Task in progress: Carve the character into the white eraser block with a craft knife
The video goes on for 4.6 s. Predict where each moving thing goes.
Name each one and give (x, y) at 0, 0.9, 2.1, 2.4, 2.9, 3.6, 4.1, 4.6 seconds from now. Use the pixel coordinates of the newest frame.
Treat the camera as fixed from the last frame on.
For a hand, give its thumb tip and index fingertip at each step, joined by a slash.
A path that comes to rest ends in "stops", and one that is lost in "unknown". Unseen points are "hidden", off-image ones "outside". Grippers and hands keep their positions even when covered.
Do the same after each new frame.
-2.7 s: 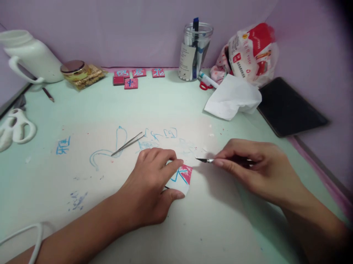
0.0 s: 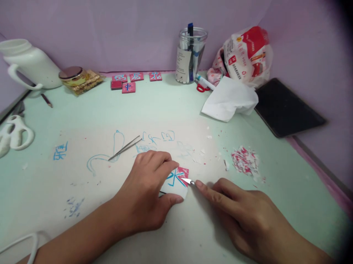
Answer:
metal craft knife: (197, 184) (198, 185) (200, 181) stops
right hand: (225, 205)/(195, 184) (222, 204)/(194, 188) (229, 194)/(199, 179) (228, 191)/(198, 179) (226, 184)/(195, 176) (228, 184)/(197, 177) (224, 185)/(196, 177) (229, 195)/(199, 177)

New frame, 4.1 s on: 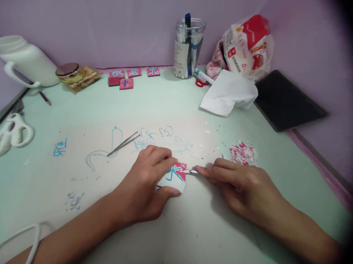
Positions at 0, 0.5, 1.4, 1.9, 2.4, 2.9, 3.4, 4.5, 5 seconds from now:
metal craft knife: (197, 172) (197, 173) (203, 166) (210, 163) (219, 157) (207, 173) (202, 168) (197, 166) (196, 168)
right hand: (221, 178)/(194, 171) (226, 188)/(197, 171) (223, 174)/(201, 161) (224, 170)/(208, 159) (228, 166)/(218, 158) (221, 175)/(208, 176) (207, 170)/(199, 167) (212, 171)/(194, 162) (213, 173)/(193, 164)

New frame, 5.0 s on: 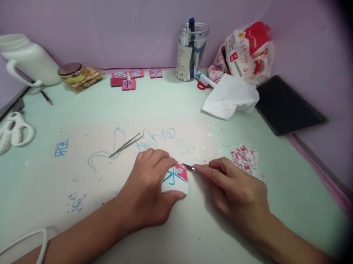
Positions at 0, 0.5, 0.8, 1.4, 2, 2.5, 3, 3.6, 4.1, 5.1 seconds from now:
right hand: (215, 176)/(196, 166) (212, 175)/(197, 166) (211, 174)/(197, 167) (211, 176)/(198, 169) (218, 175)/(195, 164) (216, 172)/(192, 164) stops

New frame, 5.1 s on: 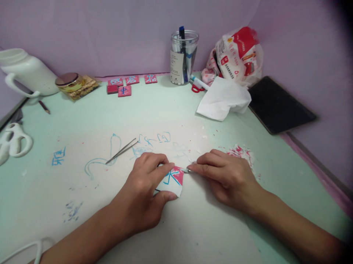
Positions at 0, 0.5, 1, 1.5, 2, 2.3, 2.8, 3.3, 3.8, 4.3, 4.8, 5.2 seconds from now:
metal craft knife: (194, 171) (205, 169) (202, 173) (198, 174) (195, 174) (194, 174) (203, 160) (194, 174) (198, 162) (191, 175) (199, 160) (190, 174)
left hand: (174, 187)/(177, 168) (173, 188)/(176, 168) (174, 188)/(176, 167) (176, 188)/(171, 171) (176, 189)/(171, 174) (176, 188)/(171, 173) (177, 189)/(170, 177) stops
right hand: (212, 173)/(188, 170) (214, 170)/(199, 161) (210, 176)/(203, 175) (212, 180)/(196, 171) (209, 179)/(193, 171) (206, 177)/(194, 172) (212, 163)/(203, 160) (207, 179)/(193, 172) (205, 166)/(199, 166) (202, 179)/(191, 175) (206, 164)/(198, 164) (202, 179)/(190, 176)

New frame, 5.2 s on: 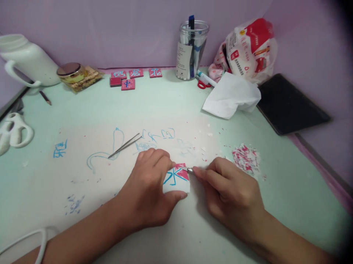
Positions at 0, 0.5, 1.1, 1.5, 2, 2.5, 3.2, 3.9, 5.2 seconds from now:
metal craft knife: (195, 172) (201, 160) (196, 172) (195, 171) (206, 156) (194, 171) (194, 170) (201, 164) (209, 170)
left hand: (182, 188)/(174, 175) (182, 188)/(175, 173) (182, 187)/(174, 176) (182, 188)/(175, 175) (181, 187)/(175, 174) (183, 187)/(175, 174) (182, 189)/(174, 174) (183, 189)/(171, 180) (169, 188)/(184, 162)
right hand: (207, 178)/(195, 174) (208, 164)/(203, 169) (208, 176)/(196, 175) (203, 172)/(202, 183) (211, 159)/(209, 170) (205, 175)/(195, 174) (202, 171)/(199, 179) (210, 167)/(202, 168) (221, 174)/(205, 171)

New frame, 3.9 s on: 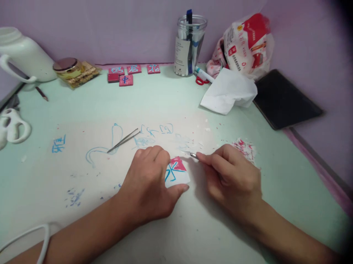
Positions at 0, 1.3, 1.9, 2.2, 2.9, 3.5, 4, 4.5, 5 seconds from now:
metal craft knife: (199, 157) (207, 163) (197, 168) (197, 169) (196, 169) (200, 172) (198, 173) (198, 178) (198, 177)
left hand: (181, 181)/(169, 173) (168, 180)/(183, 155) (177, 179)/(178, 155) stops
right hand: (207, 160)/(200, 161) (218, 166)/(202, 163) (215, 173)/(195, 167) (215, 174)/(196, 167) (213, 173)/(197, 171) (205, 170)/(191, 174) (206, 175)/(191, 173) (207, 179)/(193, 181) (209, 181)/(194, 183)

